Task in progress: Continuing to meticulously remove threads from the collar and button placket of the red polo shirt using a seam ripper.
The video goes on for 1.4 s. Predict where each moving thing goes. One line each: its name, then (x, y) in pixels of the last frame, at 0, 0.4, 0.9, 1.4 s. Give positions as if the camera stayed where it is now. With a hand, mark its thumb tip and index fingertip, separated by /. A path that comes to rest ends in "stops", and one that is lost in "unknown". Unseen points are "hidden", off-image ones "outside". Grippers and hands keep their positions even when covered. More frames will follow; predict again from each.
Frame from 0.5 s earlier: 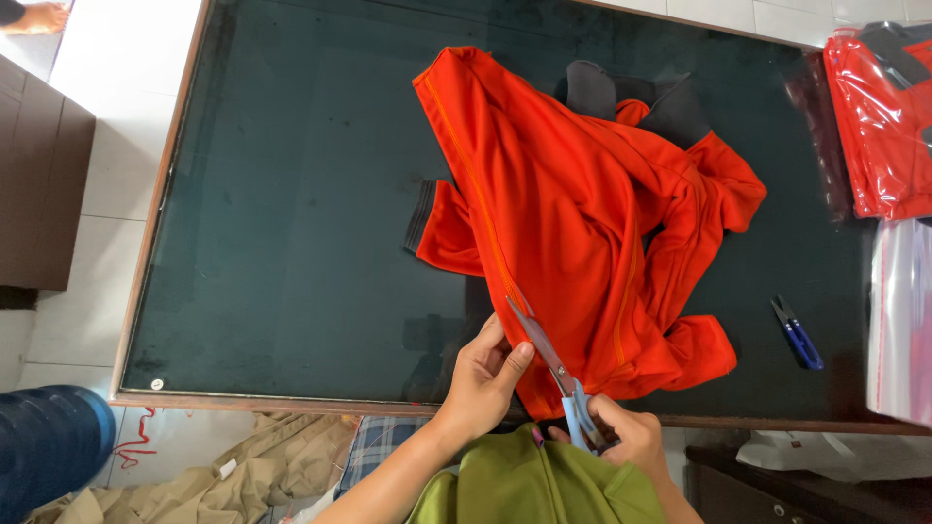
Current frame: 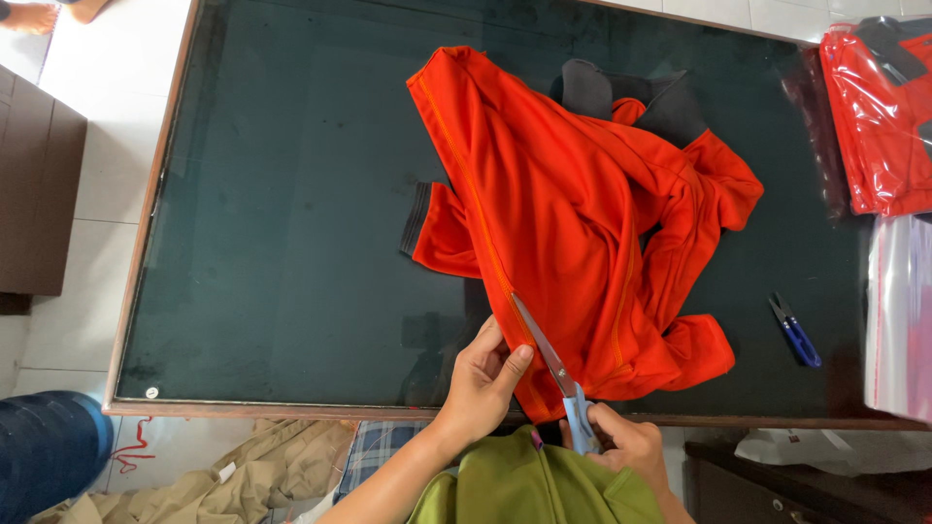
left hand: (528, 354)/(540, 325) (513, 335)/(524, 306) (514, 343)/(531, 312) (501, 327)/(513, 304)
right hand: (573, 431)/(593, 454) (545, 443)/(585, 448) (544, 427)/(572, 432) (535, 440)/(576, 440)

